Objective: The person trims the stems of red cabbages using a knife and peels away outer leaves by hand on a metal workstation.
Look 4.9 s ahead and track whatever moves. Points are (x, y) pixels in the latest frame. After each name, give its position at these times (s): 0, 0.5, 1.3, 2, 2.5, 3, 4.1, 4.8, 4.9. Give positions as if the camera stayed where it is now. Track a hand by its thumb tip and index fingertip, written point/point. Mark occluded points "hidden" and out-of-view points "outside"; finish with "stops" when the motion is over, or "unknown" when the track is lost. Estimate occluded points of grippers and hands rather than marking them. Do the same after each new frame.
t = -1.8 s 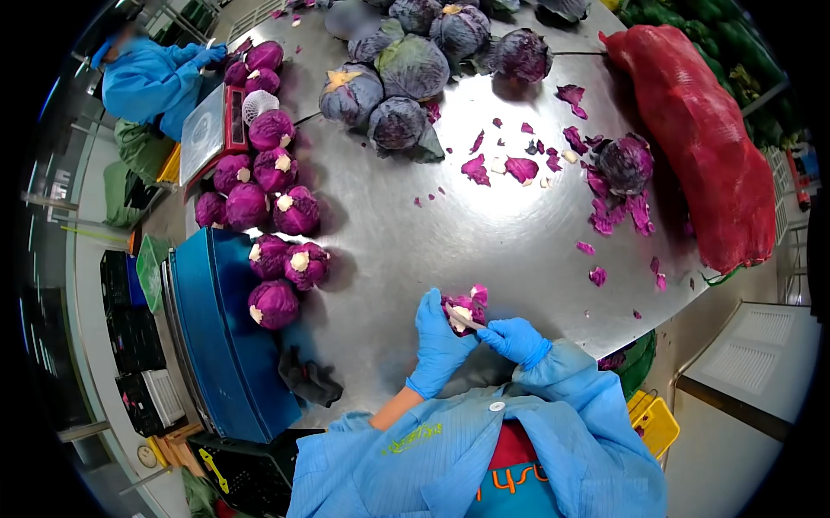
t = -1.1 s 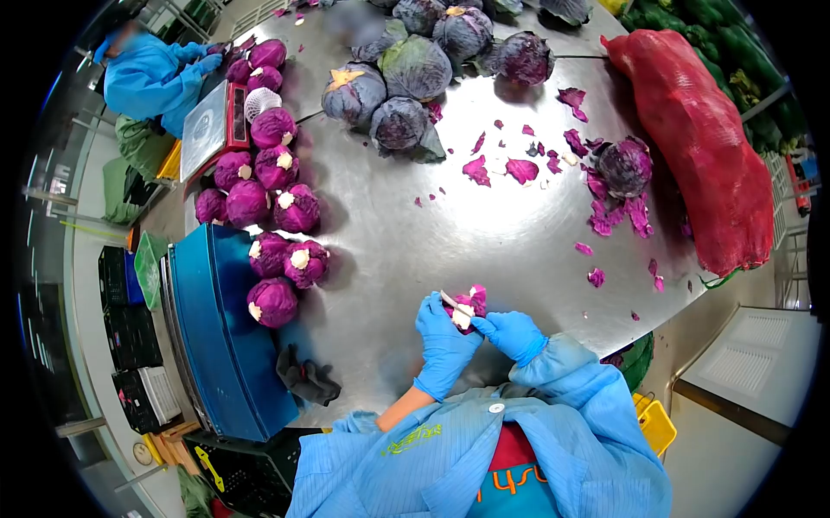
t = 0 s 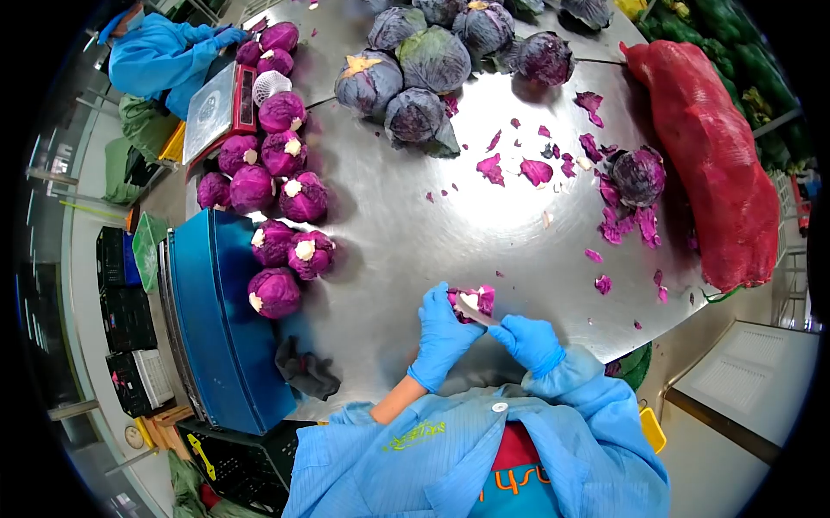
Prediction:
red cabbage: (467, 304) (475, 303) (464, 313) (466, 313) (466, 312) (468, 311) (485, 300) (462, 328) (458, 326)
knife: (486, 320) (489, 318) (484, 310) (472, 320) (468, 309) (475, 304) (484, 282) (479, 305) (479, 309)
left hand: (490, 326)/(443, 286) (491, 319)/(448, 282) (481, 333)/(439, 288) (481, 332)/(438, 292) (485, 328)/(439, 292) (488, 329)/(442, 290) (496, 321)/(480, 295) (468, 351)/(454, 296) (468, 342)/(442, 290)
right hand: (490, 333)/(506, 332) (491, 329)/(508, 334) (493, 320)/(501, 328) (479, 331)/(490, 335) (478, 320)/(488, 328) (482, 316)/(488, 331) (487, 310)/(490, 303) (490, 311)/(489, 287) (469, 316)/(463, 302)

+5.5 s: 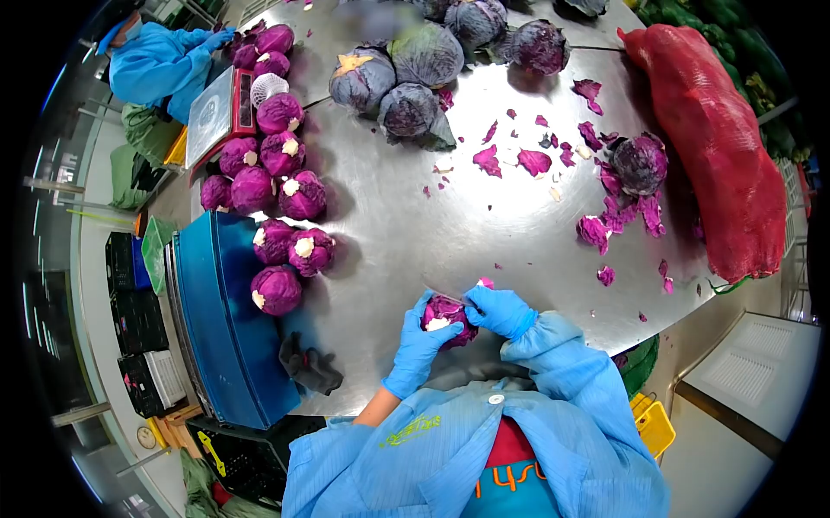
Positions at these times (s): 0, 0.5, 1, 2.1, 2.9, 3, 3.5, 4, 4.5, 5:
red cabbage: (449, 321) (438, 319) (446, 319) (442, 302) (456, 307) (458, 305) (443, 312) (463, 323) (455, 359) (451, 342)
knife: (460, 303) (530, 248) (493, 297) (568, 272) (490, 298) (494, 320) (527, 282) (500, 297) (562, 207) (467, 314)
left hand: (459, 328)/(429, 295) (416, 329)/(432, 277) (424, 312)/(444, 289) (411, 289)/(448, 280) (432, 292)/(455, 285) (435, 290)/(457, 284) (411, 315)/(449, 287) (462, 331)/(459, 293) (455, 383)/(474, 321) (458, 364)/(455, 297)
right hand: (466, 309)/(468, 303) (518, 274)/(523, 247) (468, 339)/(475, 298) (534, 285)/(548, 247) (486, 302)/(475, 281) (493, 320)/(475, 303) (499, 293)/(498, 267) (478, 320)/(480, 296) (555, 220)/(564, 211) (466, 335)/(453, 309)

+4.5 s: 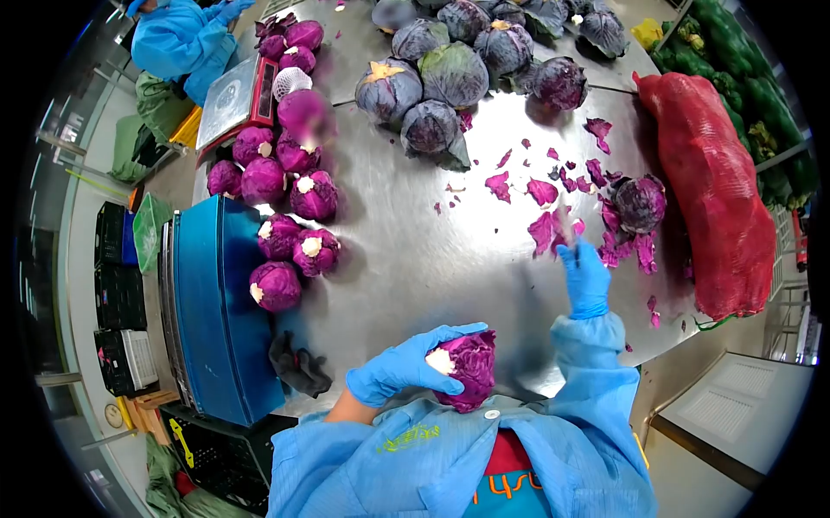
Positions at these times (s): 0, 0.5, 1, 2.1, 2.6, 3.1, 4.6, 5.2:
red cabbage: (463, 369) (456, 353) (457, 335) (496, 341) (500, 352) (496, 356) (462, 398) (474, 365)
knife: (568, 237) (474, 328) (551, 315) (535, 312) (526, 389) (530, 367) hidden (511, 353)
left hand: (463, 392)/(482, 335) (463, 376)/(461, 312) (457, 363)/(454, 307) (476, 374)/(472, 338) (339, 424)/(337, 427) (362, 472)/(385, 468) (428, 450)/(431, 430) (377, 465)/(377, 456)
right hand: (560, 248)/(569, 241) (471, 348)/(461, 322) (525, 337)/(515, 311) (517, 346)/(515, 318) (522, 354)/(520, 342) (515, 356)/(518, 353) (490, 354)/(493, 349) (491, 361)/(490, 358)

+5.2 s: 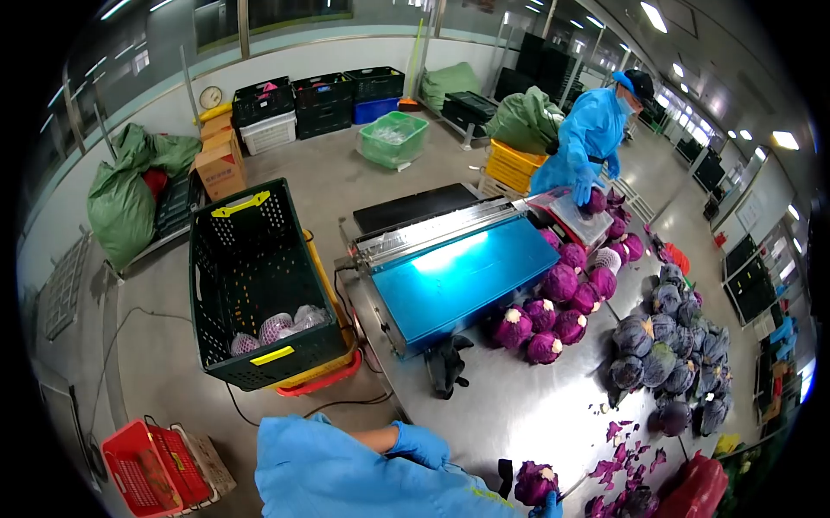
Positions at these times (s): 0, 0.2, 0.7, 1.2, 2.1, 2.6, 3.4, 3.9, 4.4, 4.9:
red cabbage: (536, 484) (542, 488) hidden hidden (542, 492) (542, 496) (525, 463) (523, 456) (537, 468) (558, 486)
knife: (565, 495) (569, 500) hidden hidden (560, 504) (559, 508) (548, 466) (552, 459) (564, 476) (570, 500)
left hand: (438, 473)/(432, 467) (462, 469)/(459, 458) outside/(606, 511) outside outside outside (319, 514)/(327, 515) (340, 472)/(347, 479) (408, 429)/(410, 424) (617, 488)/(619, 488)
right hand: (553, 489)/(546, 490) (558, 490)/(550, 489) (567, 486)/(559, 487) (569, 497)/(561, 498) (561, 497)/(550, 503) (561, 501)/(550, 508) (544, 466)/(531, 472) (542, 457)/(537, 463) (558, 472)/(549, 471) (570, 492)/(565, 484)

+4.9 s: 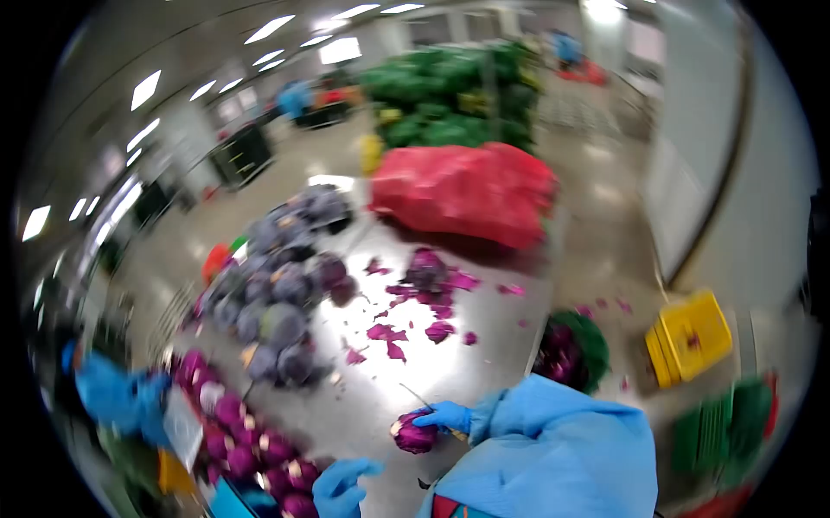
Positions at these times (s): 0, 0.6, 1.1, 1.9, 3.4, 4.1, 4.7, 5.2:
red cabbage: (415, 431) (417, 416) (403, 422) (363, 462) (396, 430) (384, 436) (405, 430) (403, 427)
knife: (427, 405) (424, 388) (408, 398) (450, 328) (433, 402) (414, 397) (434, 397) (514, 415)
left hand: (361, 482)/(365, 461) (401, 436)/(364, 422) (377, 417)/(386, 411) (326, 471)/(349, 428) (373, 426)/(380, 421) (361, 435)/(374, 422) (405, 430)/(364, 431) outside
right hand: (415, 420)/(411, 418) (418, 406)/(410, 400) (400, 414)/(387, 394) (434, 333)/(435, 324) (421, 399)/(414, 396) (415, 403)/(411, 403) (436, 411)/(440, 412) (527, 431)/(522, 428)

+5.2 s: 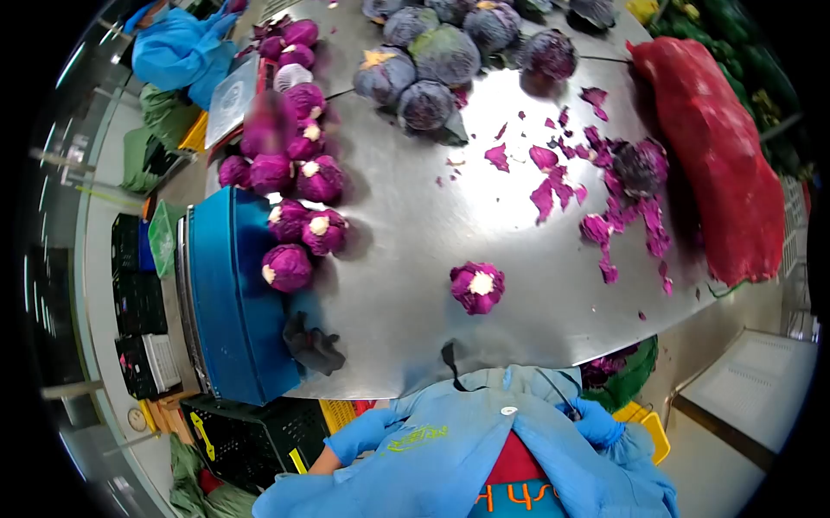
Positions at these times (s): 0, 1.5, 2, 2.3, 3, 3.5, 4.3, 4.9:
red cabbage: (477, 287) (484, 284) (486, 280) (487, 280) (485, 279) (493, 274) (480, 287) (493, 290)
knife: (565, 400) (495, 288) (489, 274) (487, 275) (502, 272) (496, 258) (511, 282) (508, 275)
left hand: (404, 426)/(406, 422) (500, 308)/(458, 263) (502, 301)/(465, 258) (501, 302)/(457, 261) (500, 300)/(456, 262) (501, 290)/(485, 261) (496, 312)/(475, 258) (502, 310)/(497, 260)
right hand: (557, 428)/(555, 415) (498, 297)/(515, 303) (496, 286)/(511, 297) (495, 284)/(509, 294) (495, 282)/(510, 282) (497, 277)/(503, 272) (500, 285)/(502, 274) (496, 283)/(493, 280)

